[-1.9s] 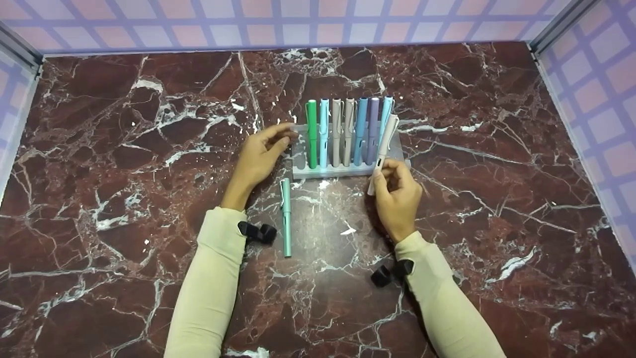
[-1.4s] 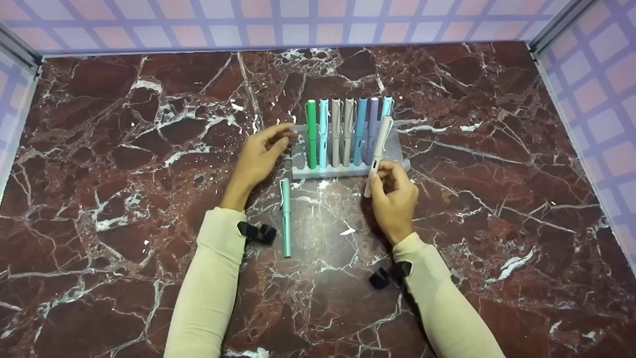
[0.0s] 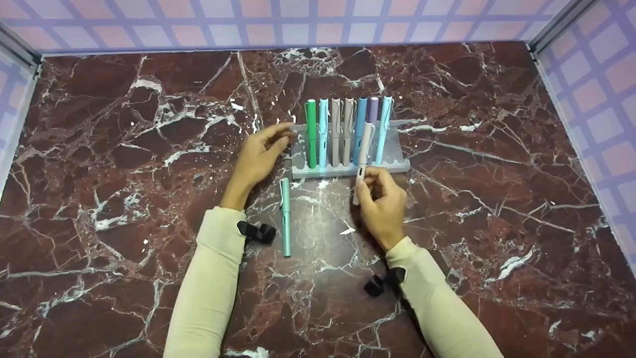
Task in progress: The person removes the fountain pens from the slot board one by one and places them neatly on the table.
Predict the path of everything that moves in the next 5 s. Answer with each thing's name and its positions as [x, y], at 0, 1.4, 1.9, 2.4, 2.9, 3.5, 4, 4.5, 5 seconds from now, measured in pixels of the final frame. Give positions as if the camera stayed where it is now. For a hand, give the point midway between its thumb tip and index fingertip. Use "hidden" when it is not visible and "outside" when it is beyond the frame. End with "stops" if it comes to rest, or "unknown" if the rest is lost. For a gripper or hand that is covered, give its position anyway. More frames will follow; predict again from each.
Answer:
pale pink fountain pen: [363, 163] [341, 178] [331, 186] [322, 196] [318, 200] [308, 209] [305, 213] [301, 216] [300, 216]
right hand: [357, 173] [337, 187] [327, 195] [318, 204] [316, 210] [308, 217] [308, 218] [303, 220] [301, 218]

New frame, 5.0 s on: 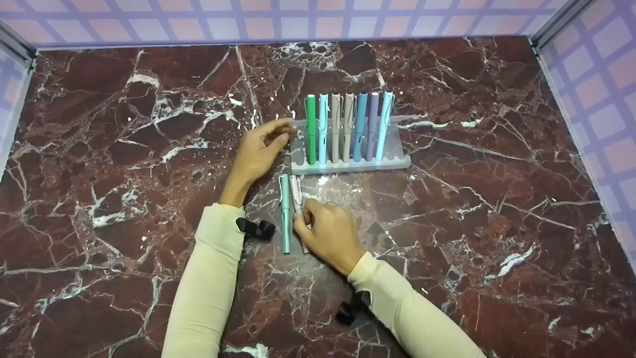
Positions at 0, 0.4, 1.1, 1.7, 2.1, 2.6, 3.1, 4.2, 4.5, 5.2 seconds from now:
right hand: [300, 215] [298, 215] [298, 215] [297, 215] [299, 215] [306, 212] [342, 185] [383, 158] [383, 155] [378, 144]

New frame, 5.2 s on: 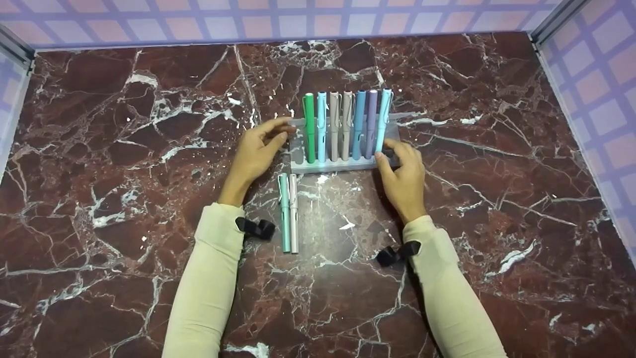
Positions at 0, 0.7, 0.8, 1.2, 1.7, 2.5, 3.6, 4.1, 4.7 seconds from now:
light blue fountain pen: [383, 123] [385, 125] [385, 125] [385, 124] [387, 125] [405, 128] [410, 127] stops
right hand: [377, 142] [376, 147] [376, 147] [376, 148] [377, 148] [385, 145] [389, 145] [391, 146] [391, 150]

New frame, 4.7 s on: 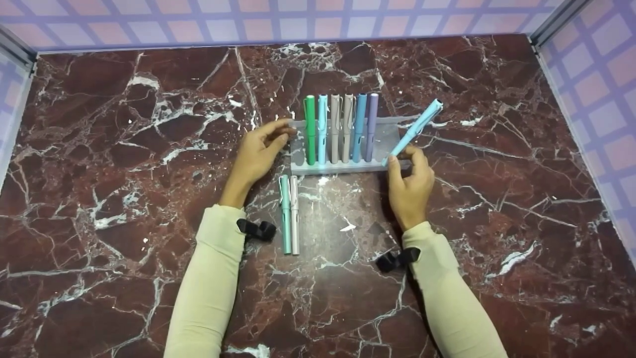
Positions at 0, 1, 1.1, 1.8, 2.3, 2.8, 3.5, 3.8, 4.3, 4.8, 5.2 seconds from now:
light blue fountain pen: [411, 131] [408, 134] [405, 135] [395, 143] [383, 150] [367, 161] [361, 166] [358, 169] [348, 178] [335, 186] [333, 187]
right hand: [391, 152] [388, 153] [386, 154] [379, 161] [369, 168] [355, 180] [349, 184] [347, 188] [339, 198] [329, 207] [327, 208]

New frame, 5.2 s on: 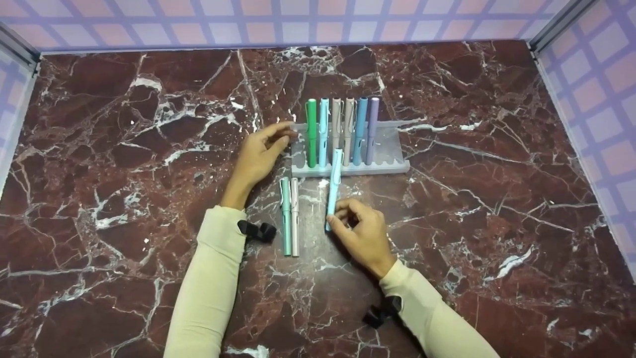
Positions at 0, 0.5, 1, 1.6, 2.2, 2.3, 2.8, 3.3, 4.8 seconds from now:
light blue fountain pen: [333, 190] [327, 199] [324, 210] [315, 216] [310, 215] stops
right hand: [327, 210] [323, 219] [327, 226] [318, 230] [310, 229] [310, 230] [310, 230] [307, 229] [370, 149]

